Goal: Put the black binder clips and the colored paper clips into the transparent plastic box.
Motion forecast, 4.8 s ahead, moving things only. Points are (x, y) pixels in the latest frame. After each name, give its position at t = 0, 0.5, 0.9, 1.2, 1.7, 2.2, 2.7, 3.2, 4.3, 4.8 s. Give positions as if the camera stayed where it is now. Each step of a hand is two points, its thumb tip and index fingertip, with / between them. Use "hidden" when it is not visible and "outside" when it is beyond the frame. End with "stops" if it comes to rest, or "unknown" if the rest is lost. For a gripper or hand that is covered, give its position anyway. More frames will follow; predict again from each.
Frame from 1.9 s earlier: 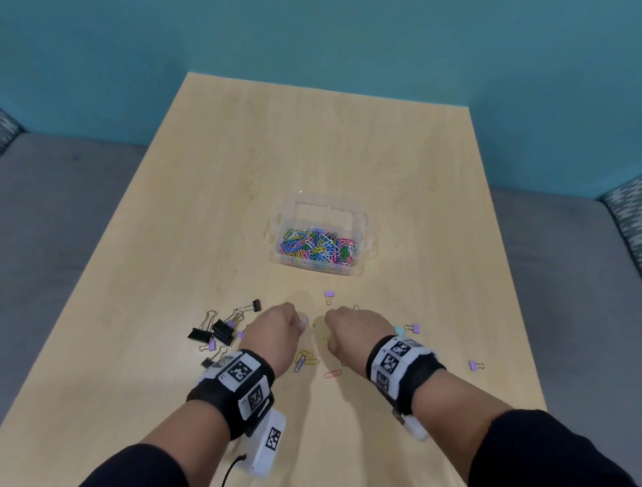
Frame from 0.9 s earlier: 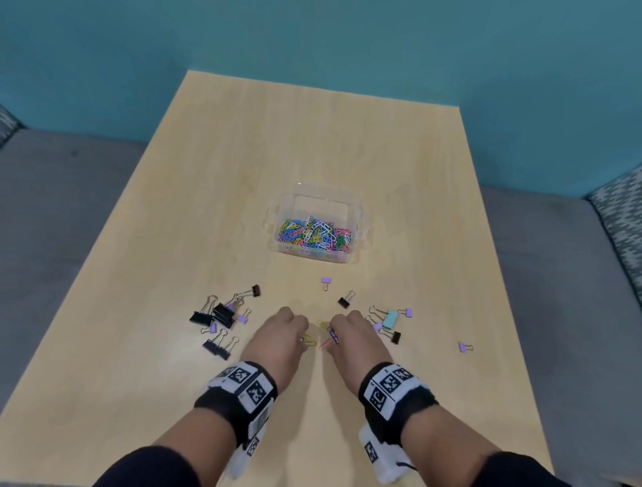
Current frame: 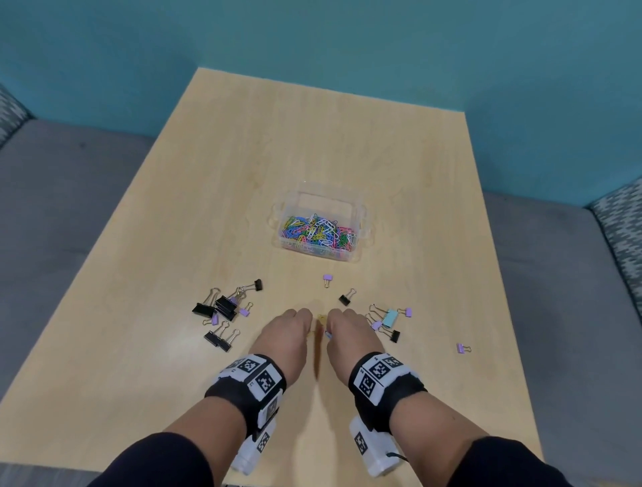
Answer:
purple paper clip: (328, 334) (331, 336) (327, 324) (324, 315) hidden hidden hidden hidden hidden hidden
left hand: (293, 335)/(300, 332) (294, 332)/(302, 330) (294, 332)/(301, 333) (295, 329)/(303, 329) (297, 327)/(306, 329) (311, 218)/(310, 210) (316, 328)/(314, 329) (306, 341)/(315, 336) (238, 350)/(226, 340) (221, 358)/(224, 343)
right hand: (345, 338)/(334, 334) (351, 335)/(336, 331) (349, 336)/(338, 337) (337, 318)/(324, 303) (330, 326)/(321, 319) (341, 223)/(346, 220) (331, 324)/(328, 322) (325, 335)/(319, 334) (468, 356)/(452, 338) (463, 357)/(455, 359)

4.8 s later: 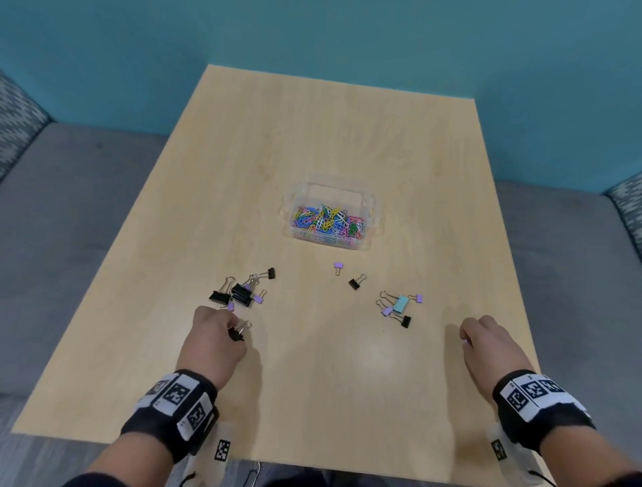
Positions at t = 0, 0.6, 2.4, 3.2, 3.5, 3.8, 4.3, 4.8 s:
light blue binder clip: (401, 303) (401, 303) (401, 303) (401, 303) (401, 303) (401, 303) (404, 300) (380, 208)
left hand: (237, 342)/(239, 328) (227, 330)/(222, 327) (322, 175)/(319, 172) (236, 302)/(229, 292) (224, 299)/(224, 293) (225, 297)/(219, 289) (266, 290)/(242, 291) (294, 195)/(291, 195)
right hand: (474, 342)/(466, 343) (445, 327)/(440, 324) (360, 174)/(360, 176) (430, 302)/(429, 304) (441, 309)/(434, 305) (435, 308)/(428, 293) (394, 305)/(408, 297) (370, 200)/(368, 199)

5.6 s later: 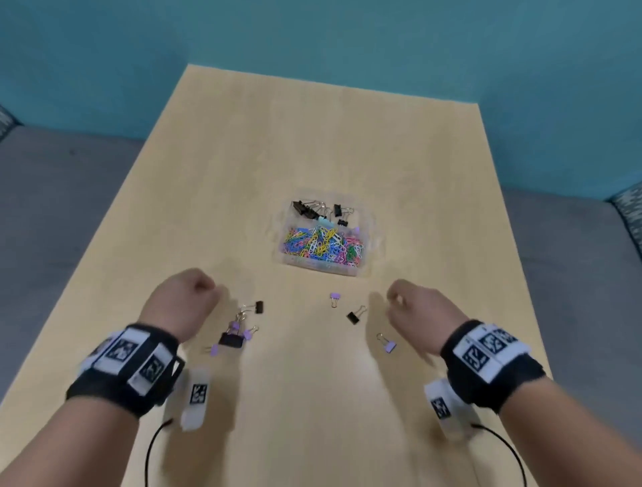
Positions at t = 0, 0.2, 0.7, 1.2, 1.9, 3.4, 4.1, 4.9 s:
small purple binder clip: (389, 346) (389, 346) (389, 338) (389, 330) hidden hidden hidden hidden
small purple binder clip: (334, 297) (334, 297) (334, 297) (334, 297) (334, 297) (335, 296) (317, 306) hidden
small purple binder clip: (248, 335) (248, 335) (248, 335) (248, 335) (248, 335) (248, 335) (248, 335) (302, 282)
left hand: (220, 290)/(216, 292) (214, 350)/(202, 340) (224, 351)/(212, 356) (212, 345)/(212, 340) (240, 342)/(220, 345) (243, 323)/(228, 316) (224, 328)/(229, 324) (248, 333)/(243, 332)
right hand: (393, 306)/(391, 303) (382, 352)/(391, 344) (389, 353)/(389, 346) (384, 328)/(382, 319) (359, 320)/(364, 316) (340, 300)/(338, 298) (317, 305)/(308, 300) (275, 331)/(280, 326)

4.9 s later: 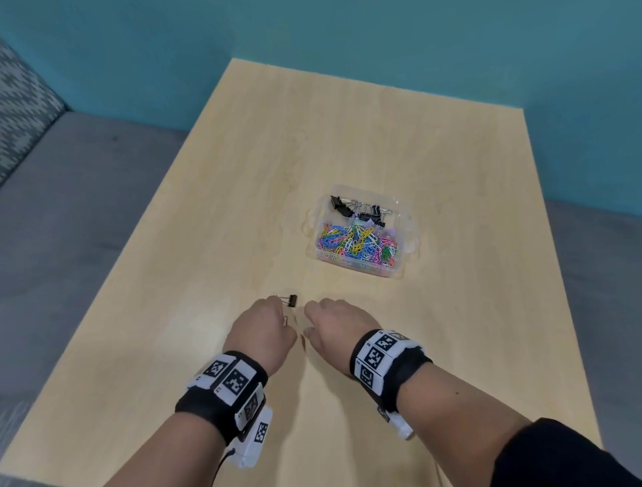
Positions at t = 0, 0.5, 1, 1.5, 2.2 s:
small purple binder clip: (347, 277) (385, 245) hidden hidden hidden
left hand: (283, 324)/(278, 323) (303, 258)/(306, 248) (337, 201)/(341, 192) (297, 306)/(295, 300) (346, 225)/(336, 199)
right hand: (309, 325)/(314, 321) (383, 241)/(375, 243) (402, 188)/(397, 193) (455, 351)/(452, 348) (473, 429)/(469, 421)

